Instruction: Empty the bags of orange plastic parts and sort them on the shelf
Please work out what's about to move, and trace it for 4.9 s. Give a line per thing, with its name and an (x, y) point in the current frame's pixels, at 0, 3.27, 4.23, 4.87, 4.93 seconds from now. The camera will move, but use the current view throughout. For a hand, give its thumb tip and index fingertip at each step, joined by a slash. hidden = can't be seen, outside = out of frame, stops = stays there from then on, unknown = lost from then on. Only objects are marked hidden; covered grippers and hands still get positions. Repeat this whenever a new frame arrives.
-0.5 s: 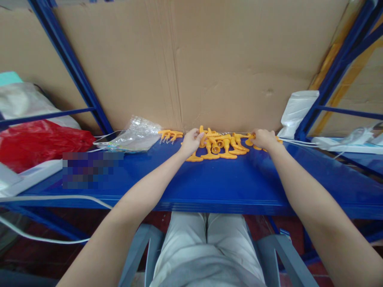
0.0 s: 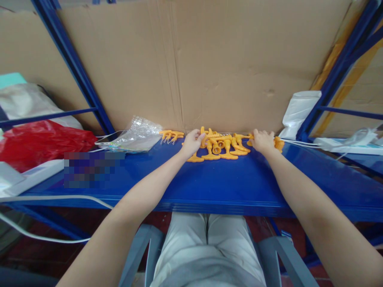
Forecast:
orange T-handle corkscrew: (203, 132) (171, 132) hidden hidden hidden
left hand: (205, 134)/(203, 135) (179, 136)/(177, 135) (189, 145)/(191, 145) (189, 146)/(184, 146) (189, 146)/(184, 145)

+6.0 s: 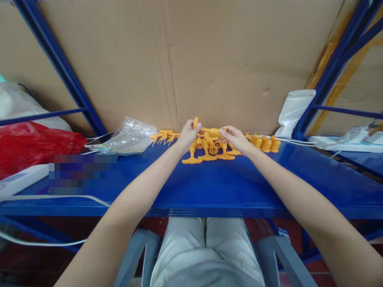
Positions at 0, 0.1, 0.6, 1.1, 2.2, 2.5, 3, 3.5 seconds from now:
orange T-handle corkscrew: (196, 124) (195, 130) (204, 135) stops
orange plastic corkscrew sleeve: (214, 132) (214, 136) (221, 139) (221, 135) (219, 137) (219, 138) (220, 140) (220, 136)
left hand: (200, 125)/(198, 124) (201, 131)/(199, 131) (208, 140)/(206, 137) (207, 136)/(205, 137) (206, 135)/(205, 136) (207, 134)/(206, 136) (208, 136)/(206, 136) (208, 132)/(205, 136)
right hand: (218, 130)/(214, 131) (216, 135)/(215, 135) (223, 142)/(220, 138) (225, 138)/(222, 135) (223, 139)/(220, 136) (223, 140)/(221, 136) (219, 143)/(218, 140) (224, 137)/(221, 134)

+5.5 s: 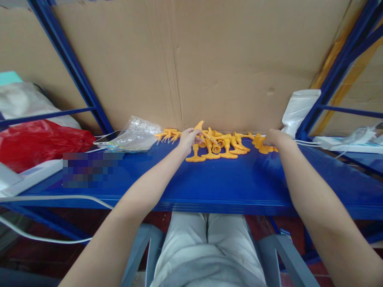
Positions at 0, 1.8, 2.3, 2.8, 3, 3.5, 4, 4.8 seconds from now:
orange T-handle corkscrew: (198, 128) (172, 128) (177, 130) hidden hidden hidden hidden hidden
orange T-handle corkscrew: (196, 159) (196, 159) (196, 159) (196, 159) (196, 159) (187, 155) (202, 141) (202, 135)
orange plastic corkscrew sleeve: (196, 148) (196, 148) (196, 148) (196, 148) (196, 148) (193, 145) (212, 139) (224, 139)
left hand: (201, 131)/(199, 131) (177, 127)/(174, 126) (184, 136)/(179, 131) (183, 134)/(181, 131) (189, 135)/(188, 132) (192, 151)/(189, 147) (201, 141)/(203, 141) (205, 138)/(203, 126)
right hand: (264, 143)/(264, 139) (248, 136)/(253, 136) (248, 136)/(252, 136) (247, 137)/(251, 135) (245, 138)/(249, 136) (241, 138)/(243, 138) (222, 141)/(220, 130) (224, 141)/(221, 136)

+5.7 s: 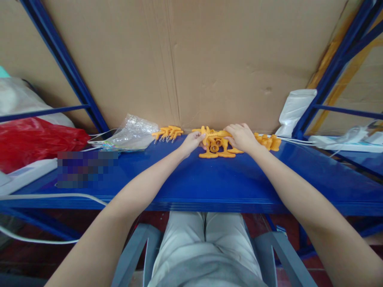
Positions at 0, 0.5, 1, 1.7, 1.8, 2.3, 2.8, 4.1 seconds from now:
orange T-handle corkscrew: (203, 132) (204, 139) (206, 138) (205, 134) (204, 133) (205, 138) (204, 131) (193, 131)
orange plastic corkscrew sleeve: (221, 134) (222, 143) (221, 139) (220, 136) (219, 135) (221, 142) (220, 134) (253, 139)
left hand: (206, 134)/(204, 139) (206, 144)/(206, 141) (204, 140)/(206, 139) (209, 137)/(207, 136) (208, 136)/(206, 136) (203, 140)/(204, 137) (207, 135)/(205, 135) (196, 126)/(193, 132)
right hand: (225, 137)/(224, 134) (222, 147)/(221, 146) (222, 142)/(220, 138) (225, 135)/(222, 135) (226, 134)/(222, 133) (221, 146)/(220, 144) (225, 135)/(222, 132) (252, 141)/(252, 138)

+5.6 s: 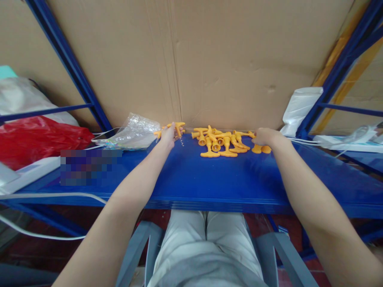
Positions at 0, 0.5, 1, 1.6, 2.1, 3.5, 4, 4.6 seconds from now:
left hand: (175, 122)/(178, 124) (179, 133)/(180, 127) (176, 130)/(179, 129) (177, 132)/(178, 130) (172, 128)/(172, 126) (181, 135)/(184, 133) (182, 136)/(184, 133) (187, 128)/(187, 130)
right hand: (253, 141)/(251, 139) (254, 143)/(253, 141) (257, 143)/(254, 141) (261, 142)/(256, 141) (262, 143)/(259, 142) (246, 141)/(248, 140) stops

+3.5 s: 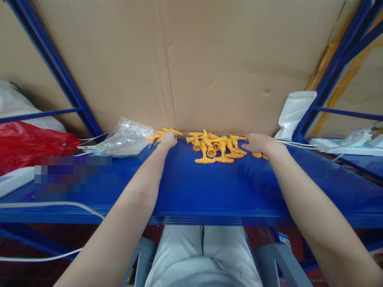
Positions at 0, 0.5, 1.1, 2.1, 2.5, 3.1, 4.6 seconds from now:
orange corkscrew with sleeve: (194, 137) (194, 137) (194, 137) (196, 136) (199, 136) (201, 132) (211, 137)
left hand: (176, 140)/(179, 138) (177, 141)/(179, 138) (182, 133)/(182, 134) (194, 139)/(194, 138) (197, 140)/(204, 134) (196, 138)/(202, 135) (199, 139)/(201, 133)
right hand: (242, 146)/(245, 144) (242, 146)/(244, 146) (241, 147)/(243, 145) (241, 148)/(241, 146) (240, 148)/(240, 147) (237, 148)/(237, 148) (222, 139)/(219, 134)

